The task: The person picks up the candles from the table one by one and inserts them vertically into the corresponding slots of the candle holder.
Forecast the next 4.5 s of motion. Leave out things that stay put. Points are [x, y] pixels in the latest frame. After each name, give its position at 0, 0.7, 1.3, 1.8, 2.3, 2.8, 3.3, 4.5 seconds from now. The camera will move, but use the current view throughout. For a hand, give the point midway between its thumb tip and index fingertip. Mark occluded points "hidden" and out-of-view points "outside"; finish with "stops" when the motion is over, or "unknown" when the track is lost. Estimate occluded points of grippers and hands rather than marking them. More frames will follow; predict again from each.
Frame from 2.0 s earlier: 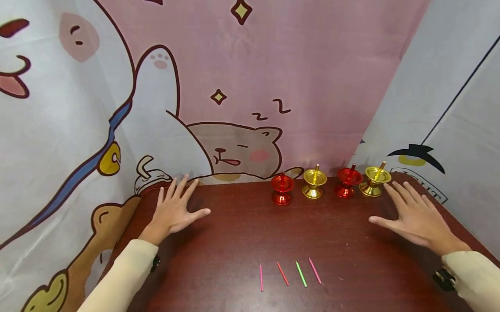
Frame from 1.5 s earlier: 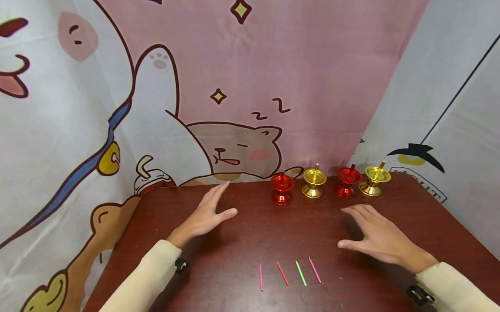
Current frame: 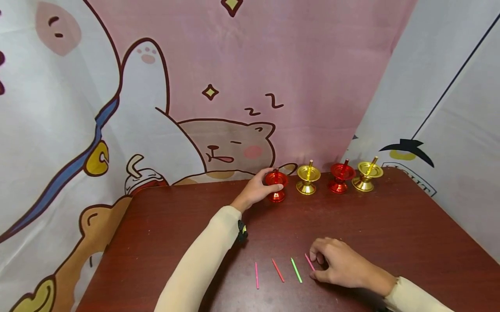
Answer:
red candle holder: [276, 185] [272, 189] [264, 200] [260, 210] [258, 219] [257, 223] stops
pink candle: [311, 264] [310, 261] [308, 263] [308, 266] [308, 266] [310, 255] [289, 225] [257, 198]
left hand: [283, 177] [280, 181] [274, 193] [269, 203] [268, 212] [266, 216] [264, 217] [262, 220]
right hand: [318, 270] [321, 270] [321, 270] [321, 269] [324, 269] [325, 263] [301, 234] [262, 206]

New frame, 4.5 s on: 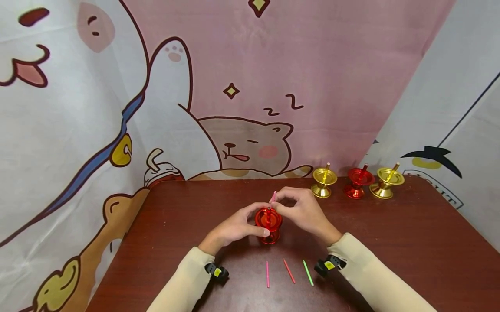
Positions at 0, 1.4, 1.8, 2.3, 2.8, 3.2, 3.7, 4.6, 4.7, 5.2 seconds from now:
red candle holder: [269, 224] [268, 224] [264, 223] [248, 220] [235, 219] stops
gold candle holder: [323, 182] [323, 182] [323, 182] [323, 182] [324, 182] [320, 186] [312, 192] [294, 210] [291, 210] [284, 216]
pink candle: [273, 198] [271, 203] [264, 201] [246, 198] [231, 197] stops
left hand: [276, 220] [277, 219] [270, 219] [254, 215] [240, 213] [235, 213] [245, 222] [287, 214] [288, 213] [290, 211]
right hand: [277, 205] [278, 208] [308, 195] [335, 176] [331, 176] [328, 179] [320, 187] [300, 204] [298, 206] [292, 211]

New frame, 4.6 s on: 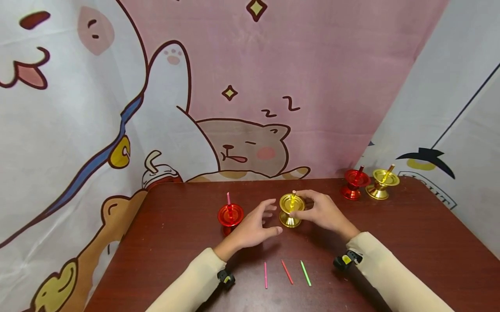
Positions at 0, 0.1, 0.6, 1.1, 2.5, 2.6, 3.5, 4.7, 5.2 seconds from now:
gold candle holder: [291, 210] [289, 211] [282, 216] [277, 219] stops
green candle: [305, 273] [305, 273] [305, 273] [305, 273] [305, 267] [305, 267] [300, 249] [281, 194] [278, 194]
right hand: [298, 205] [296, 206] [290, 211] [291, 215] [315, 274] [316, 273] [314, 259] [287, 202] [284, 201]

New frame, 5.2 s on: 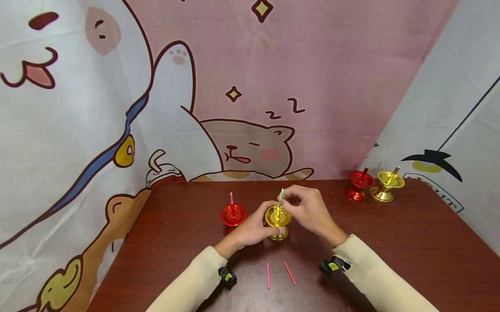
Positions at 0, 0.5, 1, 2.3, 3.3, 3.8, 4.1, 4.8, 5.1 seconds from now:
red candle holder: [234, 218] [234, 218] [234, 218] [234, 218] [225, 215] stops
gold candle holder: [277, 221] [278, 221] [278, 221] [277, 222] [265, 218] [260, 217] stops
red candle holder: [359, 185] [359, 185] [359, 185] [359, 185] [359, 186] [358, 186] [353, 188] [331, 203] [322, 209]
pink candle: [232, 198] [232, 198] [232, 198] [232, 198] [222, 195] [217, 194] stops
green candle: [281, 195] [279, 197] [280, 197] [279, 198] [265, 195] [258, 193] stops
left hand: [288, 218] [288, 217] [288, 218] [288, 218] [275, 215] [269, 213] [268, 212] [263, 226] [277, 236]
right hand: [287, 202] [287, 203] [286, 203] [286, 204] [372, 178] [367, 178] [362, 181] [339, 197] [331, 202]

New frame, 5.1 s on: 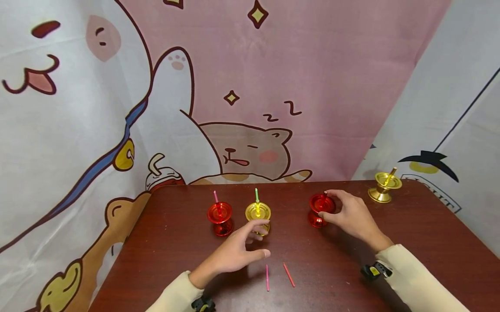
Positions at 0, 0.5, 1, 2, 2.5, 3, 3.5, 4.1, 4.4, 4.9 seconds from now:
red candle holder: [320, 210] [308, 216] [297, 220] stops
red-orange candle: [288, 275] [288, 275] [288, 275] [288, 274] [286, 273] [292, 278] [298, 265] [305, 206] [304, 196] [302, 195]
left hand: [276, 237] [294, 234] [298, 220] [300, 215] stops
right hand: [329, 203] [316, 212] [306, 218] [298, 274] [297, 280] [307, 281] [313, 272] [314, 214] [309, 202] [306, 200]

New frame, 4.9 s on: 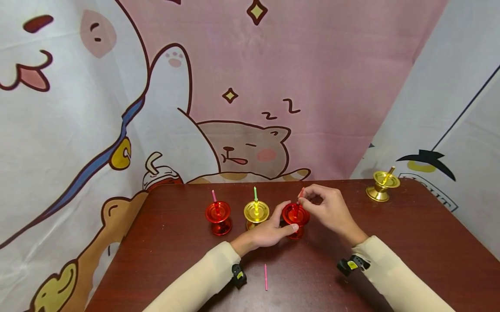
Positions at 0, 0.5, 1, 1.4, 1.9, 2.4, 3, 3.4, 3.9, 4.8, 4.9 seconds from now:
gold candle holder: [382, 185] [382, 185] [382, 185] [382, 185] [382, 185] [382, 186] [381, 186] [369, 194] [351, 202] [334, 213] [332, 214]
left hand: [299, 213] [299, 213] [299, 213] [299, 212] [300, 212] [299, 211] [299, 211] [299, 213] [298, 218] [277, 250] [272, 255]
right hand: [305, 200] [305, 200] [304, 201] [313, 201] [357, 195] [398, 179] [393, 179] [380, 186] [359, 195] [340, 207] [338, 209]

